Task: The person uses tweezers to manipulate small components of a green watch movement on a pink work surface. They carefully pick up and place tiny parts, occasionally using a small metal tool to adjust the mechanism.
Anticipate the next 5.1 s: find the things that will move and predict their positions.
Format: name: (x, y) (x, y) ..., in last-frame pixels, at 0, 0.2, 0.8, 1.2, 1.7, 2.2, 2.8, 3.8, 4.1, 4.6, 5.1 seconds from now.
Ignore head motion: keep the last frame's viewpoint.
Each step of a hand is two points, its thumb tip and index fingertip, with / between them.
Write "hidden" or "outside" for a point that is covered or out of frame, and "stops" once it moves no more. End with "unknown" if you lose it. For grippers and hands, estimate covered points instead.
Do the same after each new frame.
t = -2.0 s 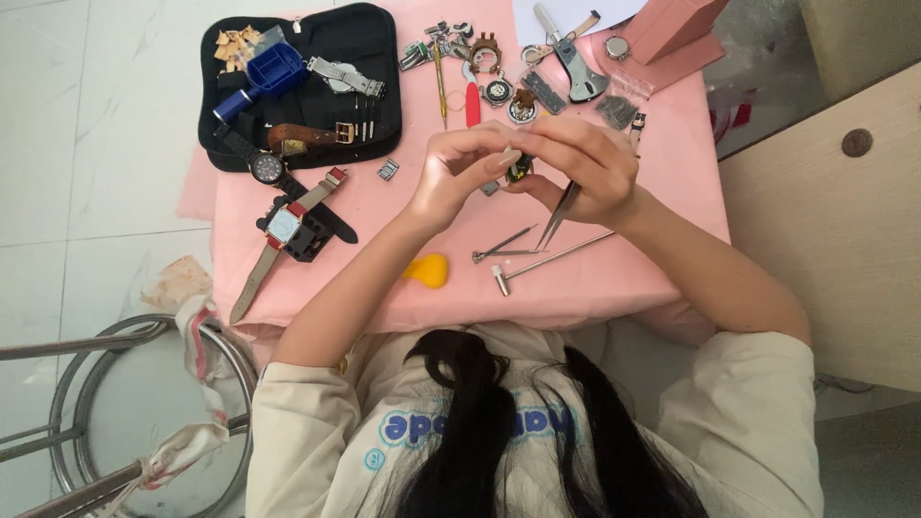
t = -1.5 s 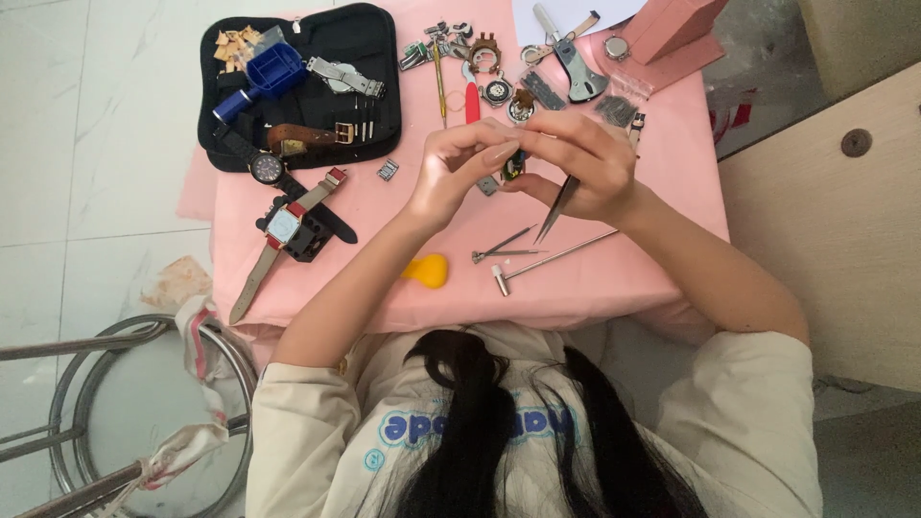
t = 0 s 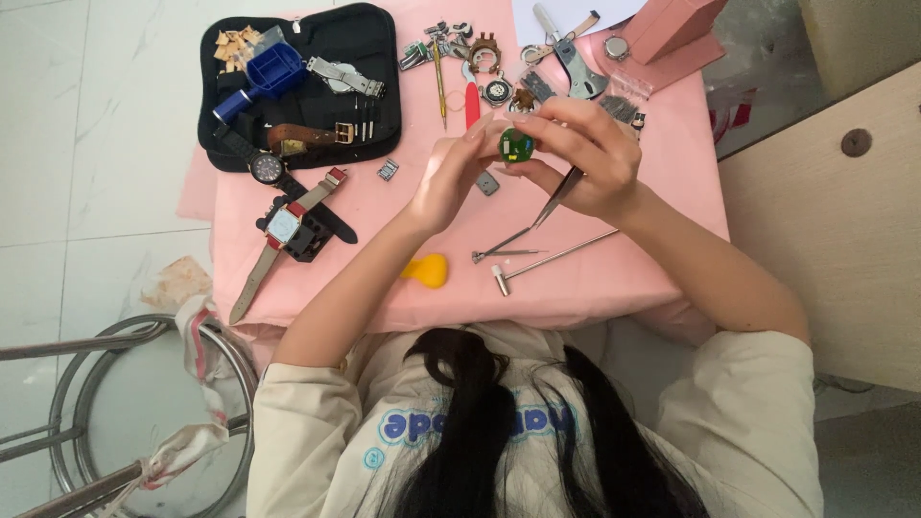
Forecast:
dark metal tweezers: (558, 196) (558, 196) (556, 196) (555, 192) (555, 192) (554, 196) (558, 178) (567, 162) (564, 154) stops
left hand: (479, 124)/(526, 155) (479, 124)/(526, 152) (498, 140)/(512, 170) (494, 139)/(530, 137) (494, 145)/(518, 157) (504, 148)/(527, 159) (499, 142)/(523, 138) (507, 153)/(495, 166) (512, 154)/(493, 177) (509, 151)/(498, 176) (496, 135)/(508, 152)
right hand: (510, 155)/(518, 117) (509, 155)/(518, 116) (508, 153)/(516, 117) (499, 158)/(517, 119) (505, 149)/(519, 119) (511, 147)/(514, 118) (507, 148)/(513, 122) (507, 151)/(511, 121) (507, 148)/(500, 126) (521, 137)/(525, 139) (521, 136)/(527, 143)

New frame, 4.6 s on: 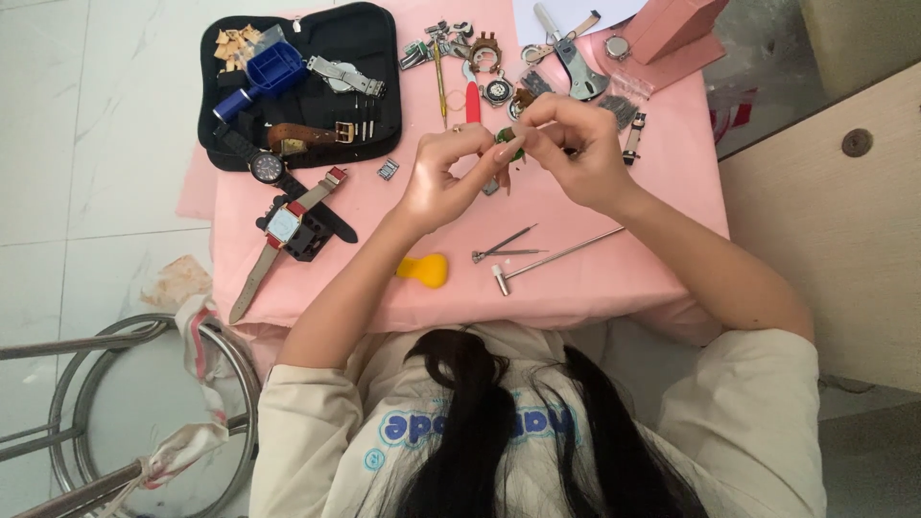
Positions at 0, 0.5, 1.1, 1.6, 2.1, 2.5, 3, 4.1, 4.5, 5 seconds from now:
left hand: (508, 152)/(497, 176) (496, 136)/(508, 153) (497, 137)/(496, 158) (489, 128)/(490, 144) (488, 129)/(489, 143) (492, 131)/(486, 154) (498, 145)/(486, 166) (496, 135)/(490, 169) stops
right hand: (521, 137)/(525, 140) (520, 137)/(526, 144) (521, 130)/(524, 139) (522, 132)/(515, 130) (519, 143)/(513, 138) (517, 147)/(510, 137) (515, 151)/(507, 142) stops

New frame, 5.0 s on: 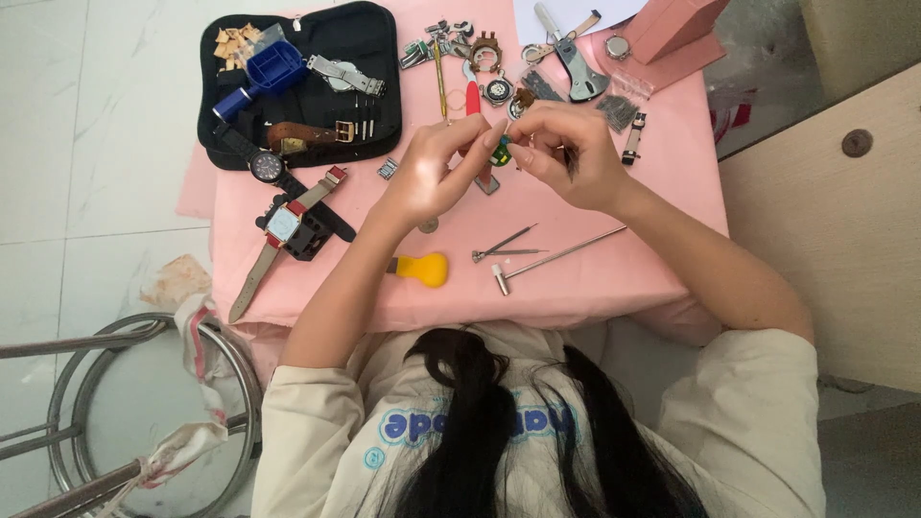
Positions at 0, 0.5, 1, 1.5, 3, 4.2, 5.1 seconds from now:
green watch movement: (499, 151) (499, 151) (500, 151) (500, 152) (499, 149) (448, 198) (453, 201)
dark metal tweezers: (570, 160) (570, 160) (569, 160) (570, 160) (568, 158) (524, 187) (512, 126)
left hand: (496, 134)/(490, 169) (496, 133)/(489, 168) (495, 133)/(489, 168) (495, 133)/(489, 168) (492, 133)/(488, 169) (443, 187)/(428, 193) (447, 187)/(432, 200)
right hand: (513, 148)/(510, 145) (511, 148)/(511, 147) (512, 148)/(510, 148) (514, 149)/(512, 149) (510, 148)/(510, 149) (486, 178)/(490, 176) (501, 134)/(506, 107)

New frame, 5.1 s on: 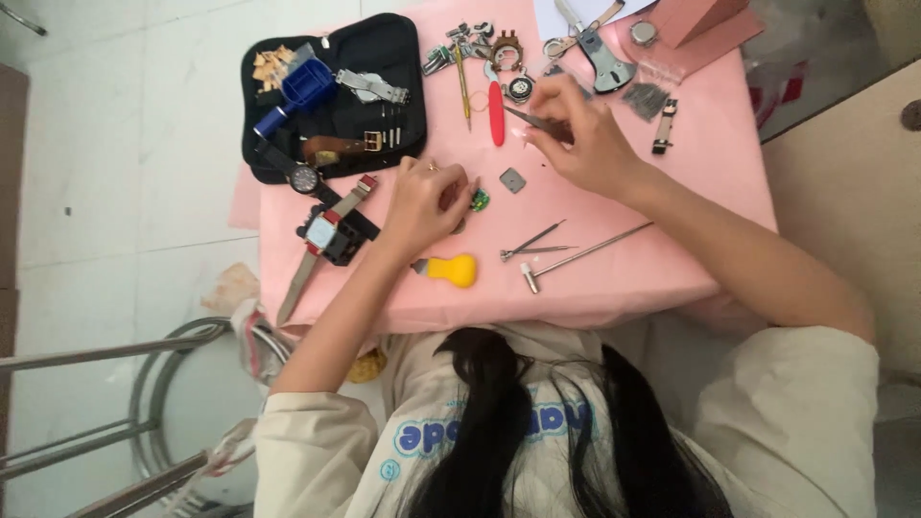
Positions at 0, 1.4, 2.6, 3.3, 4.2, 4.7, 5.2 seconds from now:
dark metal tweezers: (540, 124) (515, 113) (524, 137) stops
right hand: (528, 132)/(533, 106) (509, 106)/(506, 93) (516, 157)/(497, 119) (514, 161)/(494, 113) stops

